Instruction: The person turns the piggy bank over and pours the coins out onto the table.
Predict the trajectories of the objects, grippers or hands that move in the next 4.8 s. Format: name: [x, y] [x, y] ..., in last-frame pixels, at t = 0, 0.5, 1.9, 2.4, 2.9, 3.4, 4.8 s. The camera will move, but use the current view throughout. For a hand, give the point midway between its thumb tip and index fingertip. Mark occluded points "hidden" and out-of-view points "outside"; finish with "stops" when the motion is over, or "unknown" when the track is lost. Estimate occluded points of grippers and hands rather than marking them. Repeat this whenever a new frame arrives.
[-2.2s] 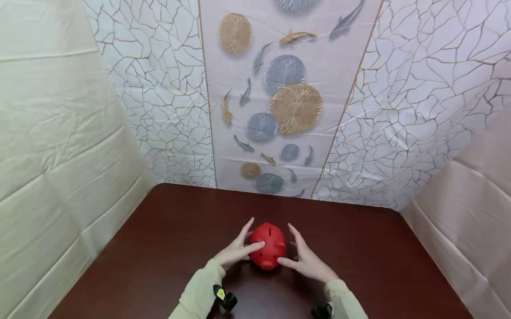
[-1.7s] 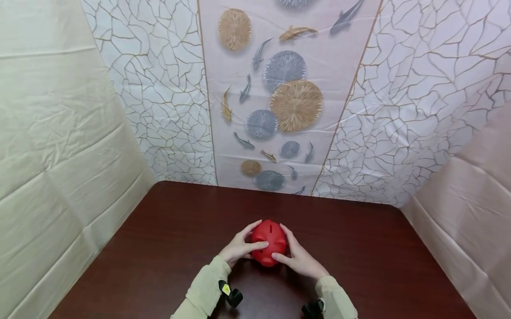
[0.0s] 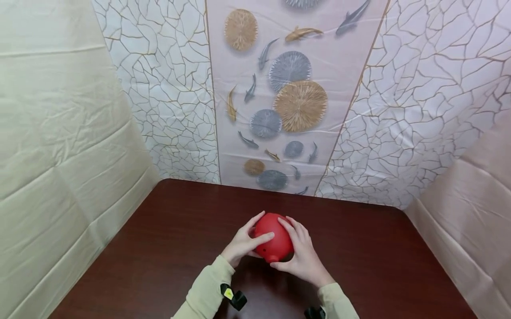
black round plug: hidden hidden [290, 235] [289, 231] [289, 222] [284, 225] [284, 231]
left hand: [273, 220] [272, 220] [278, 232] [277, 230] [275, 224] [277, 227] [285, 231]
right hand: [278, 238] [280, 236] [283, 240] [285, 238] [294, 230] [294, 233] [290, 234]

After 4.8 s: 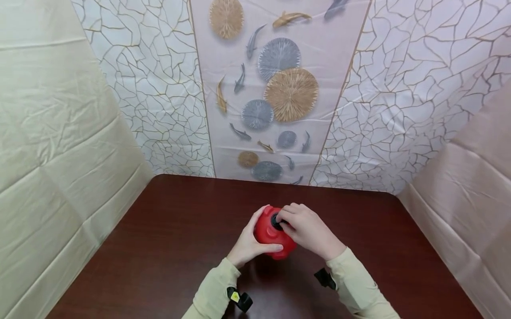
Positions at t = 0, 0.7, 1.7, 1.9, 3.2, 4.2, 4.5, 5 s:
red piggy bank: [275, 233] [274, 234] [277, 239] [276, 243] [268, 234] [265, 235] [265, 238] [267, 249]
black round plug: [277, 222] [279, 223] [282, 229] [283, 231] [277, 222] [274, 225] [274, 225] [274, 235]
right hand: [283, 224] [283, 224] [285, 229] [284, 233] [282, 221] [278, 222] [278, 225] [277, 233]

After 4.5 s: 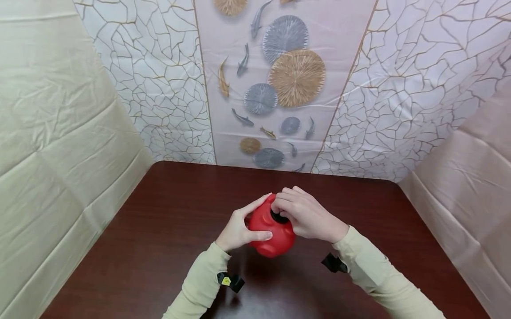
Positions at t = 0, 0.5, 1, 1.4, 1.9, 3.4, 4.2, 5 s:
red piggy bank: [271, 227] [272, 238] [267, 220] [262, 211] [266, 213] [262, 218] stops
black round plug: [279, 214] [280, 225] [276, 209] [274, 205] [276, 202] [271, 209] [271, 211] [271, 206]
left hand: [277, 211] [277, 218] [275, 208] [276, 206] [275, 203] [268, 209] [269, 212] [261, 201]
right hand: [284, 214] [282, 222] [280, 206] [281, 200] [281, 201] [274, 206] stops

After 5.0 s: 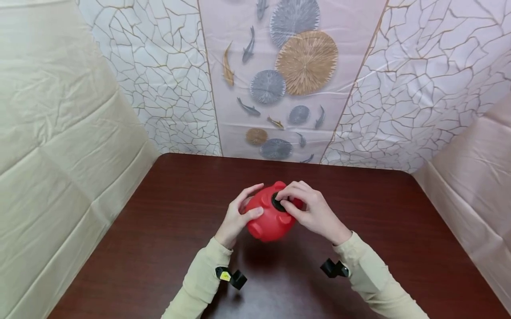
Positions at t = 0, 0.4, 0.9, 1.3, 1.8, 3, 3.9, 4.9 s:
red piggy bank: [271, 213] [276, 214] [267, 200] [265, 203] [265, 210] [268, 219] [272, 221] [272, 225]
black round plug: [279, 202] [283, 198] [280, 196] [278, 197] [277, 208] [277, 217] [287, 211] [328, 215]
left hand: [269, 196] [277, 208] [257, 191] [261, 193] [260, 195] [262, 201] [264, 203] [264, 207]
right hand: [283, 202] [286, 197] [285, 195] [284, 196] [280, 209] [284, 214] [291, 207] [332, 211]

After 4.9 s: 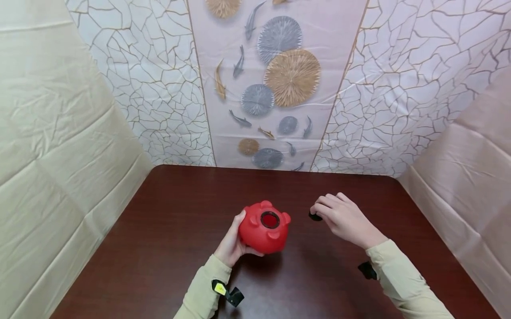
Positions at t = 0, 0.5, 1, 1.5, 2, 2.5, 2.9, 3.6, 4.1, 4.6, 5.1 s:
red piggy bank: [264, 229] [261, 224] [259, 219] [259, 221] [258, 222] [261, 218] [269, 215] [273, 217] [273, 217] [268, 215] [275, 224]
black round plug: [315, 215] [335, 218] [346, 231] [348, 246] stops
left hand: [257, 212] [254, 209] [251, 205] [250, 206] [250, 207] [253, 204] [260, 203] [269, 207] [263, 202] [257, 202] [264, 203]
right hand: [320, 213] [339, 215] [348, 228] [351, 242] [353, 243] [311, 217] [283, 213] [288, 218] [289, 218] [285, 218] [288, 212]

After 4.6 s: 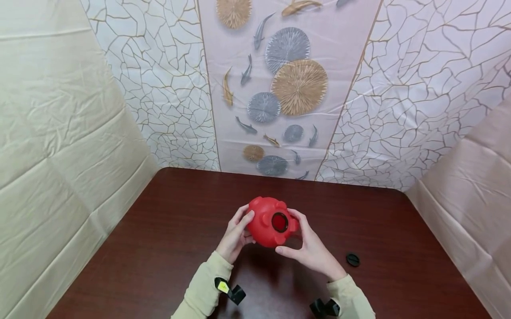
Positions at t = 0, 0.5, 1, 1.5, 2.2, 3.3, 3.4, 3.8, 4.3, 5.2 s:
red piggy bank: [270, 222] [276, 232] [279, 225] [275, 221] [275, 234] [276, 222] [276, 221] [276, 218] [274, 229] [270, 239]
left hand: [259, 208] [266, 210] [271, 216] [268, 213] [270, 226] [272, 225] [272, 224] [270, 222] [270, 229] [264, 226]
right hand: [287, 226] [289, 221] [292, 218] [294, 216] [289, 229] [287, 226] [289, 225] [290, 223] [286, 230] [285, 231]

